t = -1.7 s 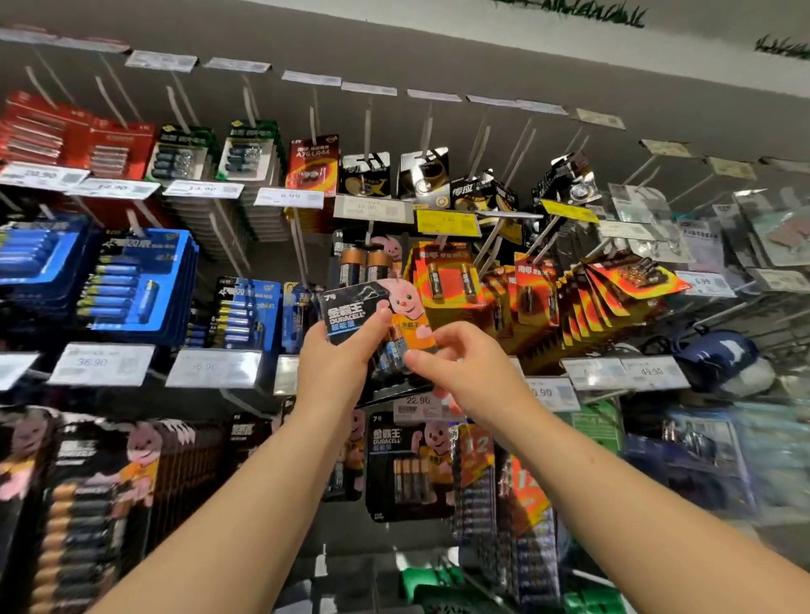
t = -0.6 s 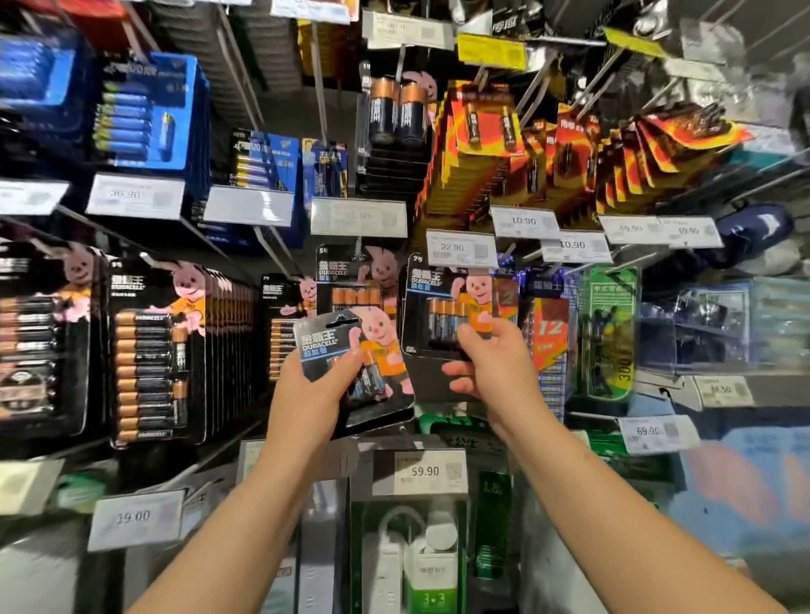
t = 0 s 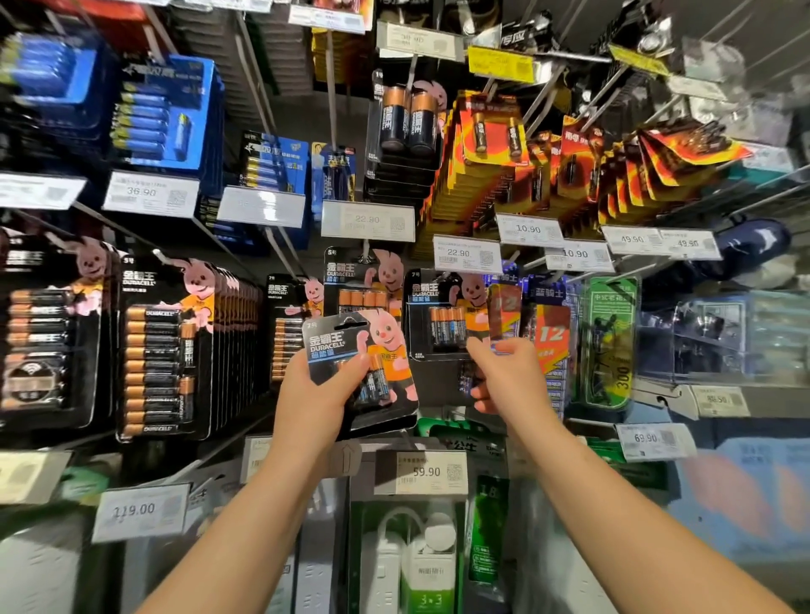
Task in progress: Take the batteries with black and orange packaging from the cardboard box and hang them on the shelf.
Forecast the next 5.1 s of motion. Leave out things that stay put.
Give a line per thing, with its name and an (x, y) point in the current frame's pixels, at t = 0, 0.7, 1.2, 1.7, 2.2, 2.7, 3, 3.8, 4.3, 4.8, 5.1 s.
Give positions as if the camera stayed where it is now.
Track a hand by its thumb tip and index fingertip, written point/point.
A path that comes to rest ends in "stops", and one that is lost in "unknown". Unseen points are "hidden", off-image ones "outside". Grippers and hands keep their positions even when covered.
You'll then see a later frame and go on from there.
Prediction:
black and orange Duracell battery pack: (448, 315) (439, 299) (439, 299) (439, 299) hidden hidden hidden hidden hidden hidden hidden
black and orange Duracell battery pack: (359, 365) (393, 378) (435, 348) (453, 345) (454, 314) (444, 316) (439, 312) (439, 312) hidden hidden hidden
black and orange Duracell battery pack: hidden hidden (380, 379) (365, 373) (352, 374) (356, 371) (382, 367) (447, 336) (454, 312) (441, 316) (440, 316)
black and orange Duracell battery pack: hidden hidden hidden hidden hidden hidden hidden (351, 366) (353, 365) (343, 380) (350, 379)
left hand: (368, 354)/(353, 338) (413, 368)/(395, 351) (397, 369)/(381, 353) (369, 357)/(354, 347) (356, 355)/(342, 343) (362, 358)/(343, 345) (388, 361)/(365, 340) (358, 360)/(344, 342) (358, 358)/(345, 342) (351, 373)/(338, 355) (356, 373)/(346, 353)
right hand: (468, 336)/(490, 340) (422, 385)/(434, 393) (472, 345)/(467, 365) (484, 341)/(482, 350) (486, 303)/(482, 314) (470, 340)/(488, 376) (403, 379)/(421, 385) (477, 334)/(477, 334) (487, 306)/(492, 325) (470, 316)/(483, 344) (440, 368)/(441, 389)

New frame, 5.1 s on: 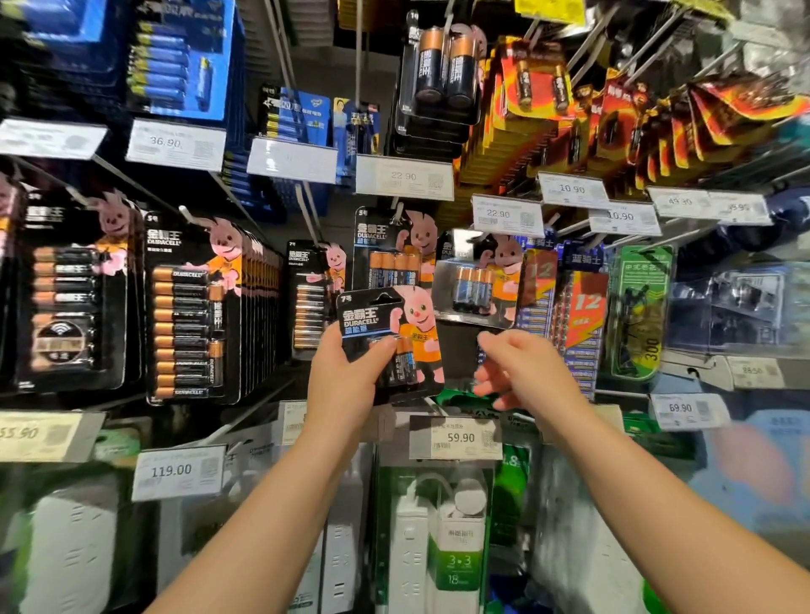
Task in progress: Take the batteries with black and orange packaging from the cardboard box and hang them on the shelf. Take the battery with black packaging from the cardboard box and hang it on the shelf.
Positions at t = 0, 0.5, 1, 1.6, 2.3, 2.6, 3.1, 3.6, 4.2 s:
black and orange Duracell battery pack: (390, 342) (483, 303) (490, 272) (479, 282) (496, 293) hidden hidden hidden hidden
left hand: (393, 338)/(382, 317) (433, 324)/(419, 302) (422, 331)/(417, 317) (433, 349)/(433, 341) (575, 494)/(579, 490) outside outside outside outside
right hand: (477, 334)/(479, 355) (509, 308)/(496, 315) (514, 268)/(502, 275) (506, 286)/(500, 290) (619, 483)/(626, 507) outside outside outside outside

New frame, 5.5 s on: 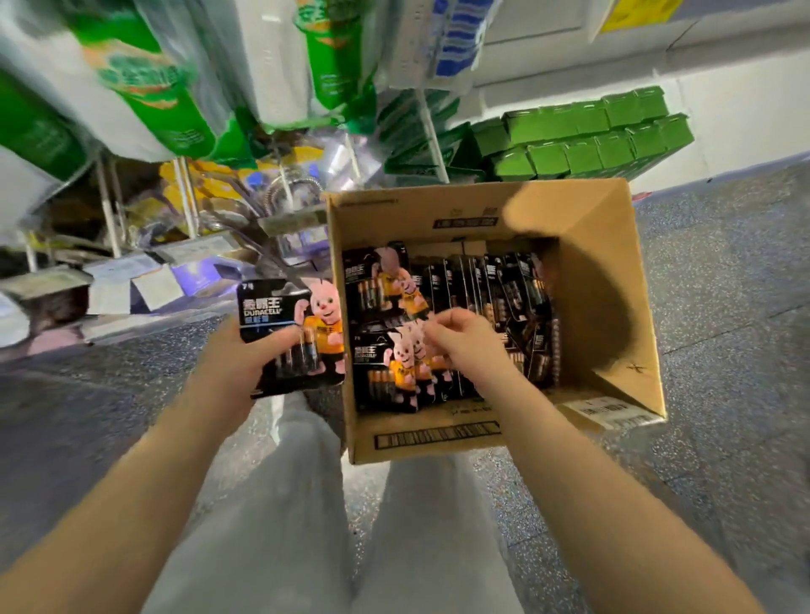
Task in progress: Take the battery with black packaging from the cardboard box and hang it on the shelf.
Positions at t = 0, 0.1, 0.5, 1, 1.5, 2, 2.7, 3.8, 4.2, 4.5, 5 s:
black and orange Duracell battery pack: (292, 335) (294, 349) (314, 365) (293, 335) (286, 325) (285, 320) hidden hidden hidden hidden hidden
black and orange Duracell battery pack: (386, 370) (386, 370) (392, 366) (333, 383) (300, 387) (305, 378) hidden hidden hidden hidden hidden
black and orange Duracell battery pack: (377, 280) (377, 280) (377, 280) (377, 280) (377, 280) (413, 276) (301, 358) (300, 356) hidden hidden hidden
black and orange Duracell battery pack: hidden hidden hidden hidden (384, 367) (384, 367) (392, 365) (378, 332) (303, 358) stops
black and orange Duracell battery pack: hidden hidden hidden hidden hidden hidden hidden hidden hidden (406, 360) (405, 336)
left hand: (313, 334)/(305, 312) (310, 354)/(313, 327) (329, 377)/(327, 349) (320, 384)/(323, 348) (320, 383)/(314, 348) (296, 349)/(298, 337) (320, 370)/(310, 332) (287, 346)/(289, 321) (312, 374)/(297, 324) (303, 369)/(293, 322) (303, 370)/(296, 328)
right hand: (421, 322)/(422, 330) (417, 335)/(419, 338) (404, 347)/(406, 350) (359, 352)/(369, 362) (399, 289)/(404, 293) (448, 296)/(443, 301) (409, 332)/(412, 343) (410, 323)/(412, 329) (336, 349)/(346, 366) (428, 315)/(435, 317) (424, 320)/(423, 323)

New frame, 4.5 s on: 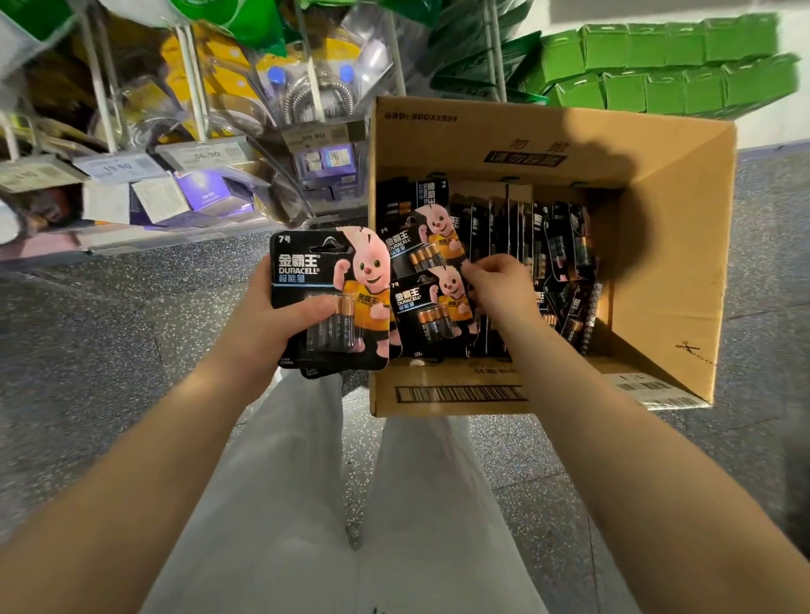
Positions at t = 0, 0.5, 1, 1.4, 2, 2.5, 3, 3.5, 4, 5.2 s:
black and orange Duracell battery pack: (330, 299) (329, 298) (329, 299) (332, 293) (325, 45) hidden hidden hidden hidden hidden
black and orange Duracell battery pack: (433, 310) (436, 284) (426, 268) (459, 264) hidden hidden hidden hidden hidden hidden
black and orange Duracell battery pack: (423, 242) (423, 242) (427, 205) (436, 135) hidden hidden hidden hidden hidden hidden
left hand: (332, 312)/(319, 255) (332, 312)/(321, 261) (337, 314)/(322, 264) (337, 297)/(312, 248) outside unknown
right hand: (465, 264)/(470, 267) (460, 269)/(457, 272) (440, 253)/(450, 242) (493, 249)/(493, 242) unknown

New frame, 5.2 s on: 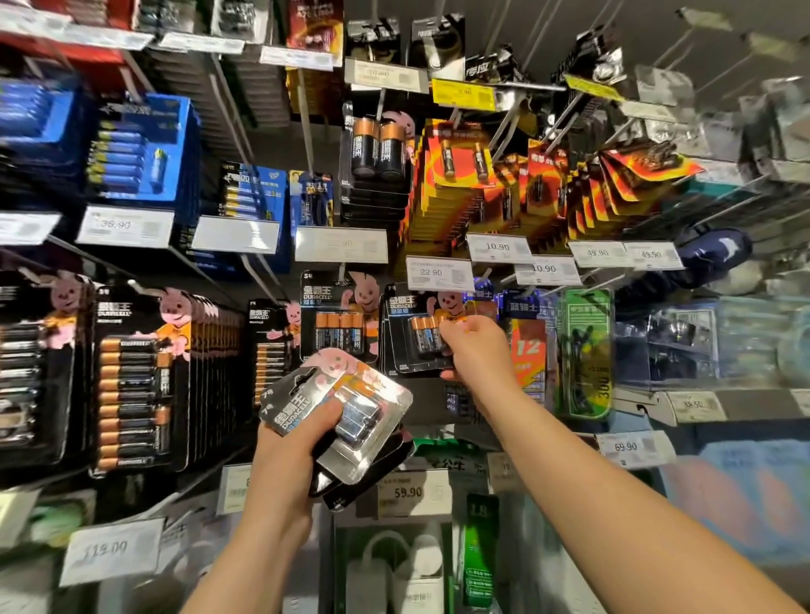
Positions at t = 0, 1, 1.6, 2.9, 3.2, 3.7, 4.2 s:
black and orange Duracell battery pack: hidden hidden hidden hidden hidden (326, 442) (348, 430)
black and orange Duracell battery pack: hidden hidden (346, 430) (348, 428) (344, 426) (365, 401) (413, 362)
black and orange Duracell battery pack: (423, 332) (384, 346) (384, 346) hidden hidden hidden hidden
black and orange Duracell battery pack: (338, 415) (361, 421) (444, 353) (421, 335) (421, 335) (421, 335) hidden
left hand: (352, 414)/(320, 386) (380, 417)/(358, 392) (357, 427)/(333, 401) (363, 425)/(346, 402) (363, 423)/(346, 399) (385, 448)/(350, 405) (376, 449)/(339, 405)
right hand: (447, 320)/(452, 321) (395, 398)/(405, 398) (457, 357)/(470, 353) (391, 403)/(399, 414) (385, 422)/(398, 423) (419, 399)/(415, 415) (452, 379)/(447, 388)

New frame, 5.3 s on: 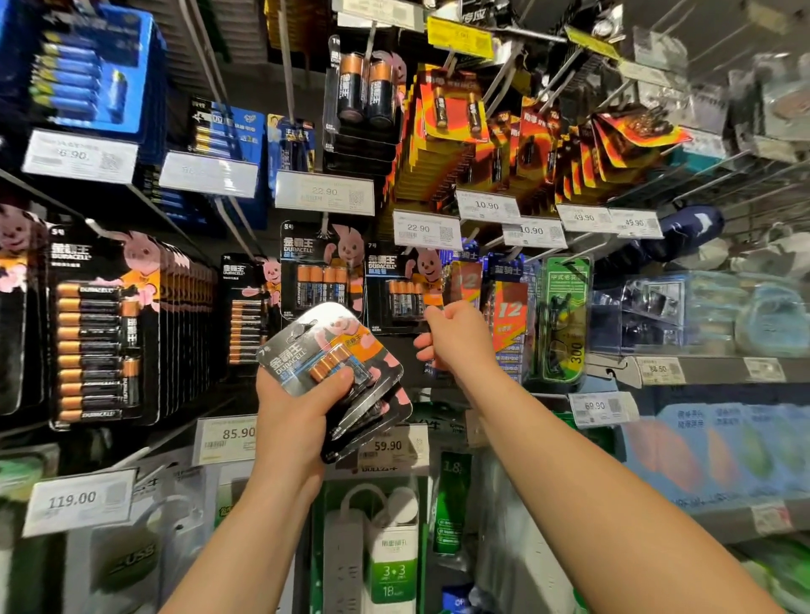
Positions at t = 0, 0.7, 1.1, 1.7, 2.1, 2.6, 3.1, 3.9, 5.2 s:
black and orange Duracell battery pack: hidden hidden hidden hidden hidden hidden hidden (314, 376) (372, 358)
black and orange Duracell battery pack: hidden hidden hidden (326, 389) (316, 392) (324, 390) (335, 380) (417, 292) (409, 279)
black and orange Duracell battery pack: (330, 367) (347, 367) (363, 340) (413, 291) (412, 284) (407, 293) (402, 289) hidden hidden
left hand: (352, 379)/(307, 344) (374, 373)/(329, 336) (386, 398)/(324, 325) (343, 401)/(302, 347) (331, 398)/(288, 351) (336, 395)/(293, 351) (348, 383)/(314, 351) (321, 376)/(289, 347) (377, 366)/(345, 327)
right hand: (431, 305)/(432, 313) (384, 337)/(402, 352) (407, 318)/(410, 342) (453, 285)/(447, 299) (453, 279)/(444, 298) (440, 291)/(438, 307) (372, 348)/(384, 359) (448, 283)/(445, 279) (398, 349)/(395, 354)

